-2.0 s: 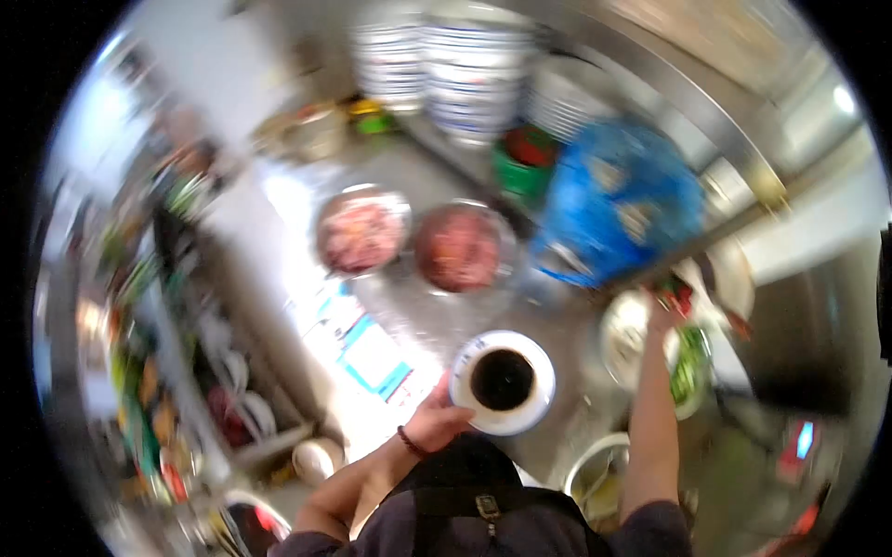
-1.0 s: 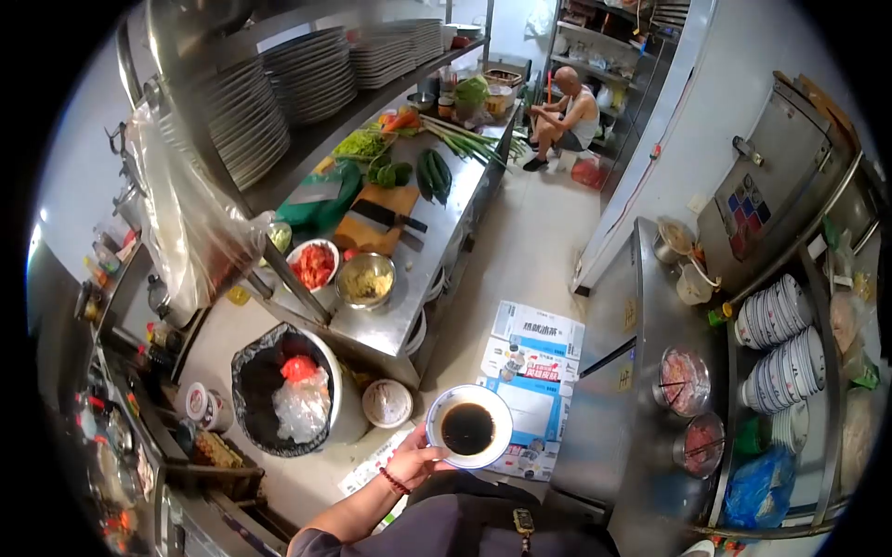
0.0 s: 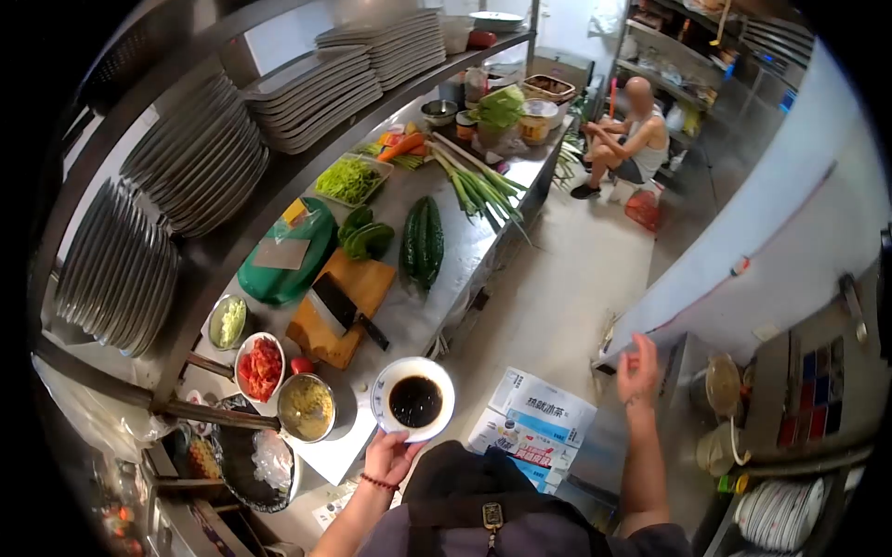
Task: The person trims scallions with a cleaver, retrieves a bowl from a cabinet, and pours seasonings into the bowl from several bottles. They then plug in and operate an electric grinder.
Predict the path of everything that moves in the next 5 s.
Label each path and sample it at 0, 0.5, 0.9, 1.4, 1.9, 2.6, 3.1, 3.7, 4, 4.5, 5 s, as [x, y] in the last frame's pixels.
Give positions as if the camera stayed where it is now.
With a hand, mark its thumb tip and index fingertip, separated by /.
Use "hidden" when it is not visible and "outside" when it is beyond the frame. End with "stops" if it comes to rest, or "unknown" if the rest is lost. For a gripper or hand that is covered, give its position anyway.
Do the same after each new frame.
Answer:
white bowl of dark sauce: [414, 400] [423, 230] [405, 188] [411, 184] stops
steel and black electric grinder motor with cord: hidden hidden hidden hidden hidden outside outside outside outside [406, 58] [645, 182]
left hand: [404, 437]/[400, 413] [417, 257]/[412, 245] [405, 208]/[408, 207] [419, 192]/[416, 194] [387, 192]/[391, 195] [225, 232]/[210, 214] outside unknown
right hand: [627, 356]/[636, 334] [594, 385]/[598, 369] [580, 361]/[586, 358] [578, 419]/[585, 420] [656, 380]/[658, 382] [571, 327]/[567, 322] [594, 361]/[600, 352] [619, 367]/[629, 359] [615, 217]/[573, 172] [683, 334]/[676, 331] outside

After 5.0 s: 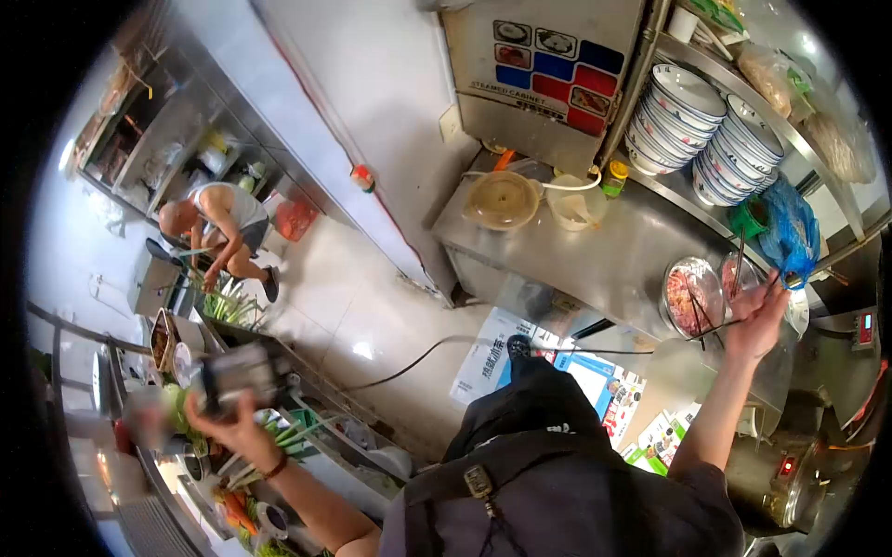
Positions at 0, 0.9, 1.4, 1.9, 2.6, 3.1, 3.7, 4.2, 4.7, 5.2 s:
steel and black electric grinder motor with cord: [244, 379] [500, 180] [491, 180] [473, 183] stops
left hand: [246, 390]/[190, 393] [510, 194]/[489, 155] [467, 212]/[467, 213] [453, 230]/[452, 233] [392, 339]/[389, 337] [393, 375]/[391, 374] [387, 397]/[387, 396] [381, 378]/[381, 377] [476, 178]/[459, 141] [485, 181]/[475, 154]
right hand: [782, 280]/[773, 266] [560, 174]/[561, 153] [478, 174]/[503, 160] [476, 173]/[477, 146] [463, 124]/[468, 123] [463, 128]/[465, 125] [459, 125]/[464, 120] [454, 122]/[460, 120] [472, 157]/[473, 158] [472, 164]/[473, 159]

